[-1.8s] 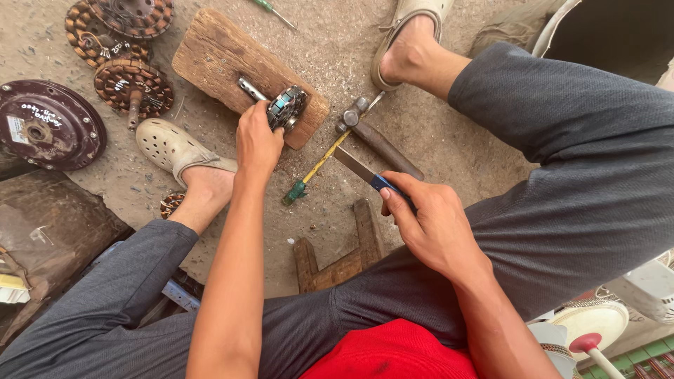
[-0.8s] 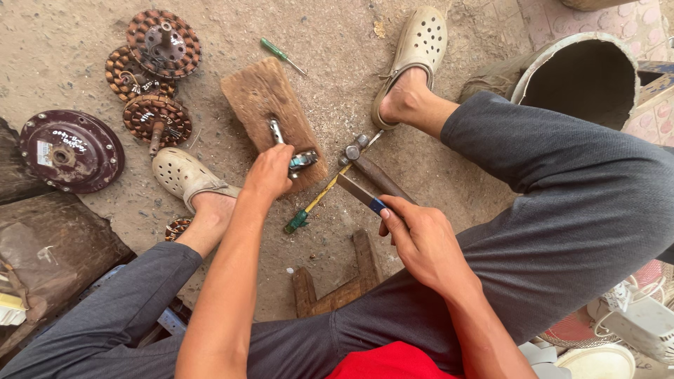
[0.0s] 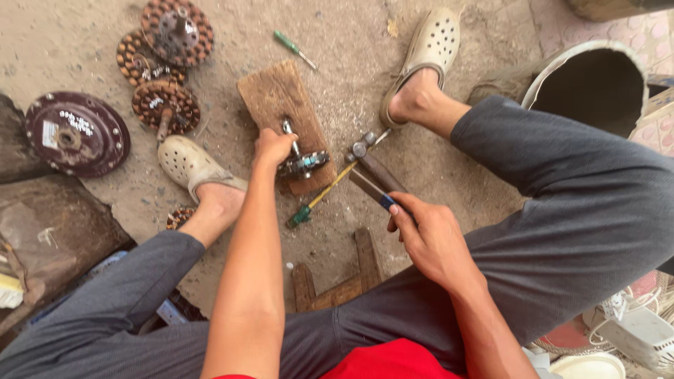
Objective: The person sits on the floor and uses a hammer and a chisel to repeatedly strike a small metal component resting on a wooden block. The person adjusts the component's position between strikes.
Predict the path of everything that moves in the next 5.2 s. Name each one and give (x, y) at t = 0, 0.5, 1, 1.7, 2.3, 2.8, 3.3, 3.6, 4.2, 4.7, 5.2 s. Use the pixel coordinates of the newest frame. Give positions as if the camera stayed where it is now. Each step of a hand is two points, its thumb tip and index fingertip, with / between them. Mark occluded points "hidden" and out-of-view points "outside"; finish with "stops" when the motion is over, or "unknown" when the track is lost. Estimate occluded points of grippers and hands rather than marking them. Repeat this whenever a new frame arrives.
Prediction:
dark metal fan stator with shaft: (302, 164) (308, 170) (312, 175) (314, 180) (310, 180) (309, 170) (314, 175) (320, 187) (308, 165) (308, 159) (308, 159)
flat chisel with blue handle: (381, 196) (378, 192) (376, 193) (372, 192) (374, 191) (375, 195) (375, 197) (373, 195) (376, 186) (370, 204) (358, 213)
left hand: (291, 135)/(275, 139) (294, 146)/(291, 145) (295, 144)/(298, 150) (315, 178)/(311, 168) (306, 198)/(310, 186) (302, 181)/(303, 168) (311, 171)/(305, 165) (309, 157)/(303, 155) (281, 121)/(273, 118) (305, 170)/(299, 144) (301, 167)/(297, 156)
right hand: (394, 210)/(387, 199) (392, 203)/(385, 192) (388, 204)/(382, 194) (383, 201)/(378, 189) (389, 205)/(382, 191) (390, 208)/(382, 194) (387, 210)/(380, 198) (386, 208)/(380, 198) (386, 198)/(382, 187) (378, 214)/(379, 198) (371, 234)/(369, 203)

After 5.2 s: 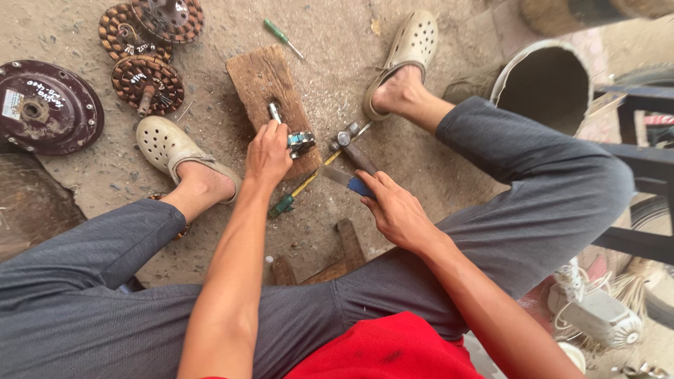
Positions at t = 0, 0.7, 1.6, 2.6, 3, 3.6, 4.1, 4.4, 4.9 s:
flat chisel with blue handle: (351, 182) (354, 182) (306, 169) (311, 168) (311, 160) (326, 170) (321, 181) (315, 167) (316, 163)
left hand: (286, 150)/(284, 137) (281, 157)/(278, 137) (284, 165)/(277, 137) (284, 157)/(278, 138) (284, 155)/(278, 138) (310, 160)/(312, 147) (314, 169)/(315, 161) (298, 165)/(301, 143) (275, 169)/(270, 146)
right hand: (364, 201)/(360, 173) (367, 195)/(365, 196) (313, 180)/(310, 180) (316, 176)/(312, 178) (316, 174)/(317, 163) (327, 172)/(321, 158) (318, 173)/(320, 164) (311, 176)/(309, 159) (315, 169)/(316, 156)

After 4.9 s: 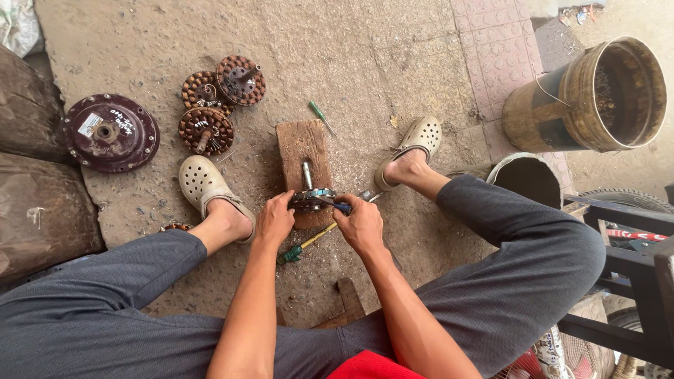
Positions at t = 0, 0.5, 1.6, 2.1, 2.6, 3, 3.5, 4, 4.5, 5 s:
dark metal fan stator with shaft: (313, 199) (313, 200) (307, 189) (312, 194) (319, 192) (318, 199) (315, 197) (313, 215) (316, 204) (317, 209)
flat chisel with blue handle: (337, 205) (330, 207) hidden (304, 197) (310, 200) (315, 198) (321, 197) (318, 217) (322, 205) (323, 211)
ball-peen hammer with wooden handle: (376, 229) (376, 229) (376, 229) (376, 229) (367, 208) (398, 160) (377, 206) (374, 217) (415, 192) (397, 225)
left hand: (293, 210)/(292, 190) (295, 205)/(294, 190) (316, 197)/(308, 199) (311, 201)/(309, 191) (309, 205)/(316, 192) (318, 205)/(312, 200) (319, 207)/(310, 203) (317, 210)/(318, 198) (314, 218)/(317, 207) (314, 213)/(321, 204)
right hand: (336, 210)/(337, 200) (330, 213)/(331, 202) (318, 194)/(320, 185) (365, 204)/(369, 201) (361, 227)/(374, 232) (385, 201)/(386, 201) (378, 263)/(389, 238) (389, 265)/(400, 239) (409, 260)/(420, 252) (394, 267)/(394, 246)

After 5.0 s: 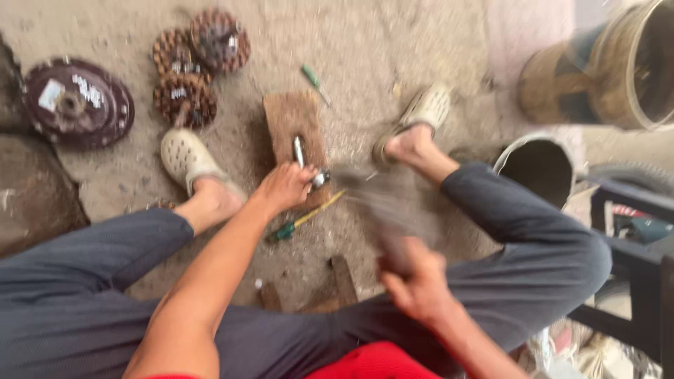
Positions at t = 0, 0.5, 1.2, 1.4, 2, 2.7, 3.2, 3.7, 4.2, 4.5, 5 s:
dark metal fan stator with shaft: (310, 177) (306, 188) (309, 187) (313, 173) (308, 167) (314, 163) (307, 152) (300, 166) (311, 149) (317, 162) (312, 166)
flat chisel with blue handle: (316, 179) (313, 190) (312, 192) (314, 171) (289, 147) (299, 162) hidden hidden hidden (307, 157) (282, 142)
ball-peen hammer with wooden handle: (388, 230) (360, 211) (373, 216) (447, 200) (406, 192) (399, 186) (378, 213) (354, 209) (365, 199) (392, 197) (428, 187)
left hand: (307, 181)/(315, 172) (306, 177)/(314, 164) (310, 181)/(317, 168) (307, 179)/(308, 171) (308, 158)/(310, 149) (313, 161)/(314, 149) (311, 176)/(308, 154) (317, 168)/(314, 140) (311, 169)/(313, 143) (313, 162)/(310, 157) (290, 139)/(289, 141)
right hand: (383, 263)/(384, 239) (380, 262)/(390, 254) (387, 254)/(398, 239) (425, 246)/(438, 246) (398, 241)/(408, 238) (394, 236)/(406, 236) (385, 247)/(392, 218) (378, 246)/(386, 222) (380, 239)/(394, 225) (394, 245)/(408, 243) (411, 233)/(417, 234)

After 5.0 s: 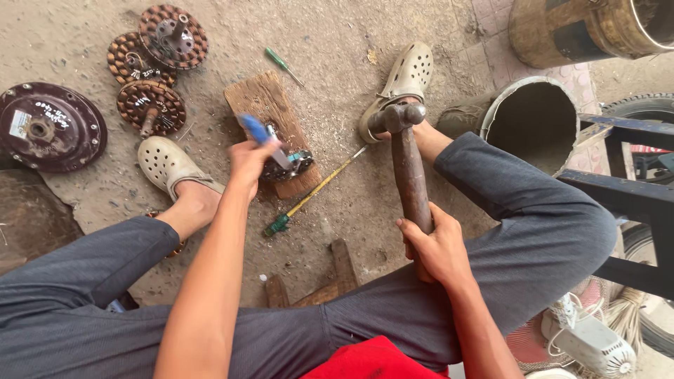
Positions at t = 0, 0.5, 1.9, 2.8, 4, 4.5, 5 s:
dark metal fan stator with shaft: (288, 165) (288, 165) (284, 162) (289, 162) (292, 150) stops
flat chisel with blue handle: (265, 141) (274, 137) hidden (293, 163) (333, 176) (315, 158) (308, 176)
ball-peen hammer with wooden handle: (409, 168) (396, 163) (337, 195) (356, 136) (337, 160) stops
left hand: (272, 136)/(273, 139) (287, 152)/(283, 142) (304, 170)/(290, 143) (303, 166)/(291, 154) (306, 181)/(301, 169) (283, 155)/(284, 144) (285, 150)/(285, 139)
right hand: (400, 219)/(408, 219) (392, 211)/(403, 211) (365, 233)/(379, 213) (361, 170)/(378, 174) (334, 185)/(332, 177) (318, 164)/(319, 158) (313, 180)/(318, 179)

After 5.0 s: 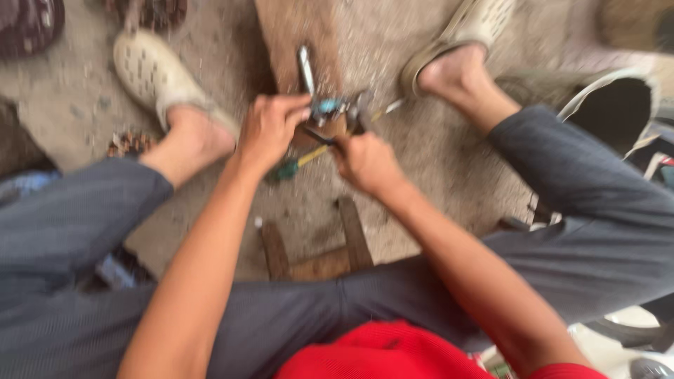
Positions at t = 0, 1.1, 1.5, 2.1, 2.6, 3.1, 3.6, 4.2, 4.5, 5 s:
flat chisel with blue handle: (327, 141) (337, 129) (332, 138) (349, 138) (342, 127) (347, 134) (329, 126) (332, 139) (338, 142) (335, 127)
ball-peen hammer with wooden handle: (360, 126) (360, 126) (360, 126) (360, 126) (360, 126) (360, 126) (360, 126) (360, 126) (372, 138) (440, 113)
left hand: (308, 104)/(309, 88) (301, 111)/(304, 96) (301, 114)/(302, 99) (308, 120)/(294, 95) (304, 119)/(295, 87) (305, 123)/(300, 93) (308, 124)/(300, 92) (326, 139)/(339, 110) (326, 146)/(345, 107) (325, 139)/(340, 102)
right hand: (334, 148)/(338, 147) (346, 136)/(347, 141) (339, 143)/(342, 156) (356, 150)/(353, 147) (348, 141)/(344, 130) (355, 144)/(351, 134) (343, 135)/(338, 122) (347, 106)/(362, 83) (366, 159)/(392, 138) (442, 164)/(449, 164)

